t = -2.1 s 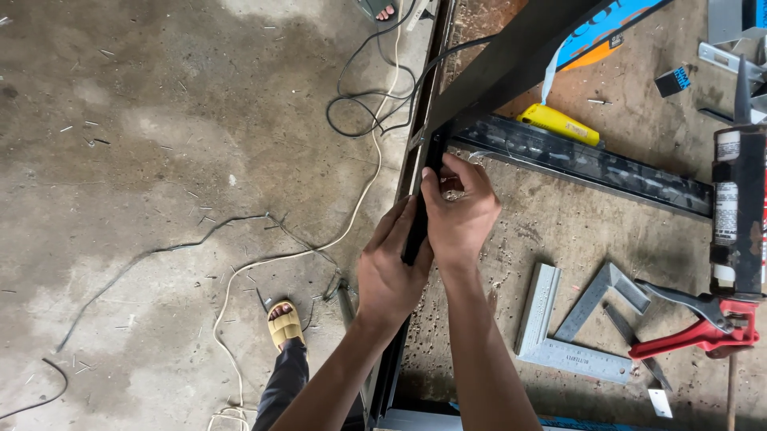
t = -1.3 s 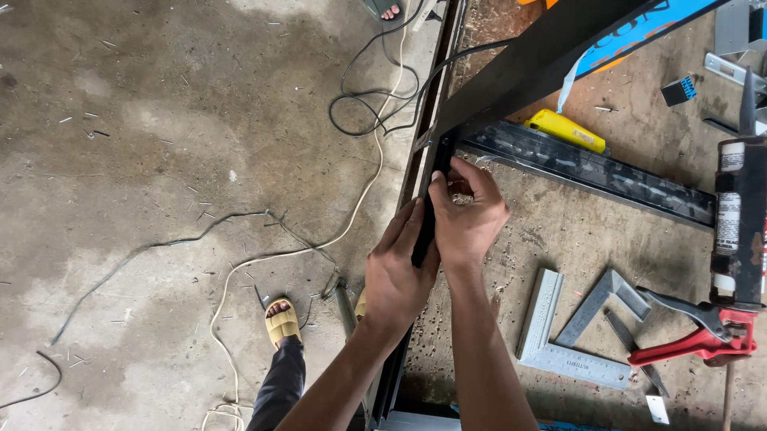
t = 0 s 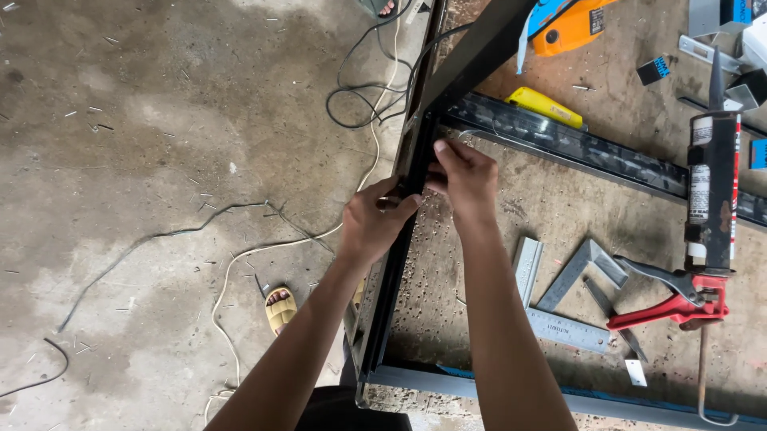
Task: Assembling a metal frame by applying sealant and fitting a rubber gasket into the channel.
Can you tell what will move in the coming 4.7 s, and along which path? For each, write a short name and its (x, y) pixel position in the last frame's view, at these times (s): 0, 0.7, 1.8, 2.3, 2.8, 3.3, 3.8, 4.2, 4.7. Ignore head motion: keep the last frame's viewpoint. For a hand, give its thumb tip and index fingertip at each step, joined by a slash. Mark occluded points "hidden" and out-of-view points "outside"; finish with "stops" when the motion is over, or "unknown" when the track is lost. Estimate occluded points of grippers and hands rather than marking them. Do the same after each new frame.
left hand: (428, 202)/(404, 179) (426, 204)/(401, 184) (417, 209)/(404, 176) (420, 209)/(405, 175) (416, 209)/(402, 175) (418, 213)/(393, 179) (416, 231)/(395, 209) (424, 236)/(394, 208) (419, 243)/(402, 210)
right hand: (438, 145)/(441, 141) (432, 140)/(439, 139) (423, 149)/(432, 141) (417, 153)/(429, 144) (416, 152)/(431, 140) (436, 180)/(451, 165) (440, 231)/(445, 211) (421, 184)/(435, 182) (420, 174)/(431, 176)

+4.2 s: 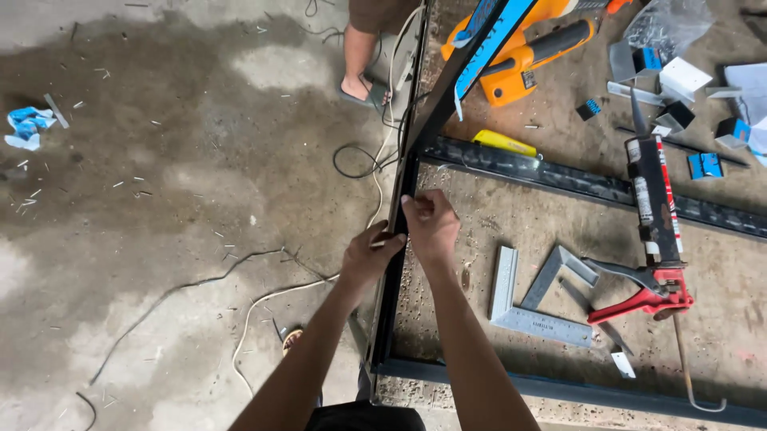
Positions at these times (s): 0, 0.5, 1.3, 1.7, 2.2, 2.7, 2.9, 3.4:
left hand: (408, 236)/(386, 221) (407, 245)/(392, 222) (405, 245)/(391, 223) (401, 237)/(382, 222) (215, 376)/(217, 370) (324, 338)/(322, 324) (369, 334)/(358, 306) (382, 344)/(369, 298)
right hand: (404, 199)/(416, 198) (405, 194)/(415, 195) (403, 194)/(412, 194) (412, 188)/(425, 188) (496, 335)/(495, 328) (426, 427)/(428, 417) outside outside

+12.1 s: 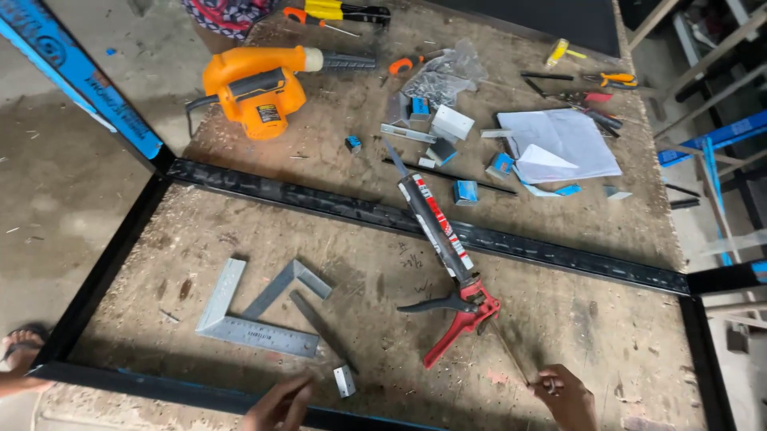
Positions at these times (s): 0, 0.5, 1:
red caulking gun with sealant tube: (453, 256) (453, 255) (475, 235)
left hand: (322, 376)/(325, 363) (472, 234)/(458, 247) (497, 215)/(470, 225)

